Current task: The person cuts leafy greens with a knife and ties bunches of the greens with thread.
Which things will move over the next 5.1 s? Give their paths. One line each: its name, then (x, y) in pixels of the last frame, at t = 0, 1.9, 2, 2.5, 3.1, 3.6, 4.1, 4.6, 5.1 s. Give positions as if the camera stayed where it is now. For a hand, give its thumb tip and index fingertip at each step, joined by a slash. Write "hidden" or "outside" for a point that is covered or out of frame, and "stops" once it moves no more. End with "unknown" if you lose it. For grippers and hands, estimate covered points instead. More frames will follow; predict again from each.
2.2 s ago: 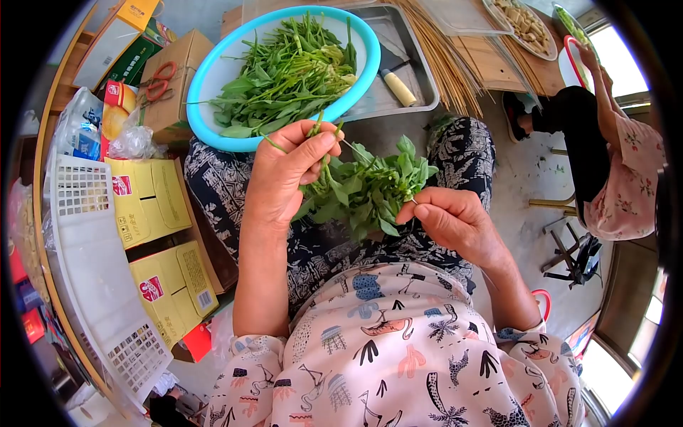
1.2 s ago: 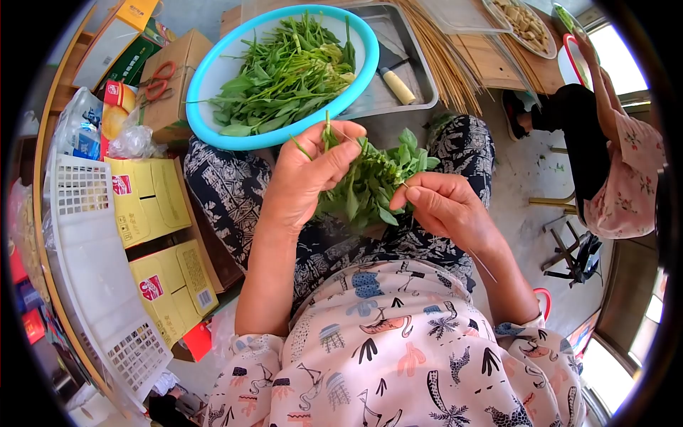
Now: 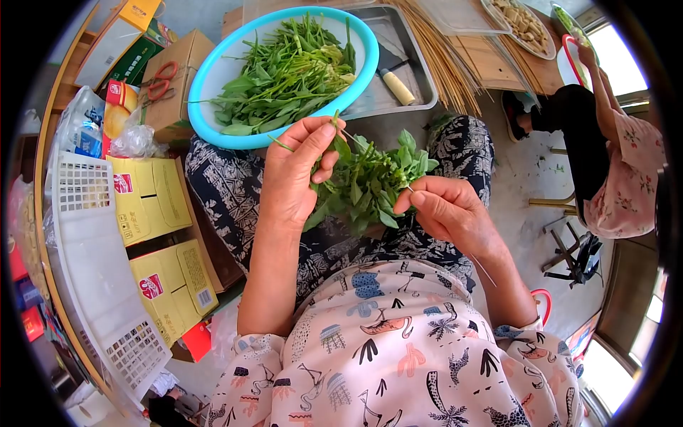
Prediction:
bunch of leafy greens on a thin metal skewer: hidden hidden hidden hidden (374, 182) (376, 134) (382, 109) (379, 162) (371, 171)
long leafy green sprig: (332, 130) (331, 135) (330, 135) (329, 141) (351, 148) hidden hidden hidden hidden
short leafy green sprig: hidden hidden hidden hidden hidden hidden (376, 150) (314, 166) (310, 163)
left hand: (329, 126)/(337, 123) (326, 125)/(334, 122) (326, 126)/(334, 122) (326, 131)/(332, 127) (344, 144)/(351, 143) (346, 141)/(347, 127) (378, 155)/(373, 142) (326, 129)/(334, 123) (316, 123)/(326, 119)

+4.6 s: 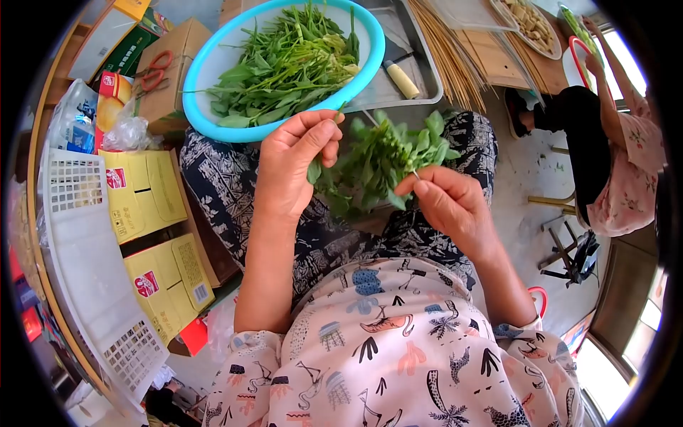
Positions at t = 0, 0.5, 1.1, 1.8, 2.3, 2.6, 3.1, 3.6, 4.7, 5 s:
bunch of leafy greens on a thin metal skewer: (386, 160) (377, 169) (370, 174) (375, 170) (375, 171) (377, 171) (376, 172) (376, 174) (376, 180) (362, 173)
short leafy green sprig: (317, 162) (312, 159) (312, 160) (313, 159) (313, 161) (315, 163) (313, 162) (312, 164) (371, 131) hidden
left hand: (330, 123)/(338, 116) (320, 116)/(330, 112) (323, 117)/(334, 114) (325, 116)/(335, 112) (328, 119)/(336, 114) (328, 121)/(340, 116) (326, 121)/(334, 113) (326, 125)/(332, 117) (372, 140)/(388, 138) (327, 111)/(340, 105)
right hand: (420, 181)/(404, 191) (410, 195)/(393, 203) (410, 196)/(396, 209) (412, 195)/(398, 207) (413, 195)/(397, 206) (414, 195)/(397, 207) (413, 195)/(397, 208) (415, 200)/(398, 212) (425, 179)/(402, 199) (425, 182)/(405, 200)

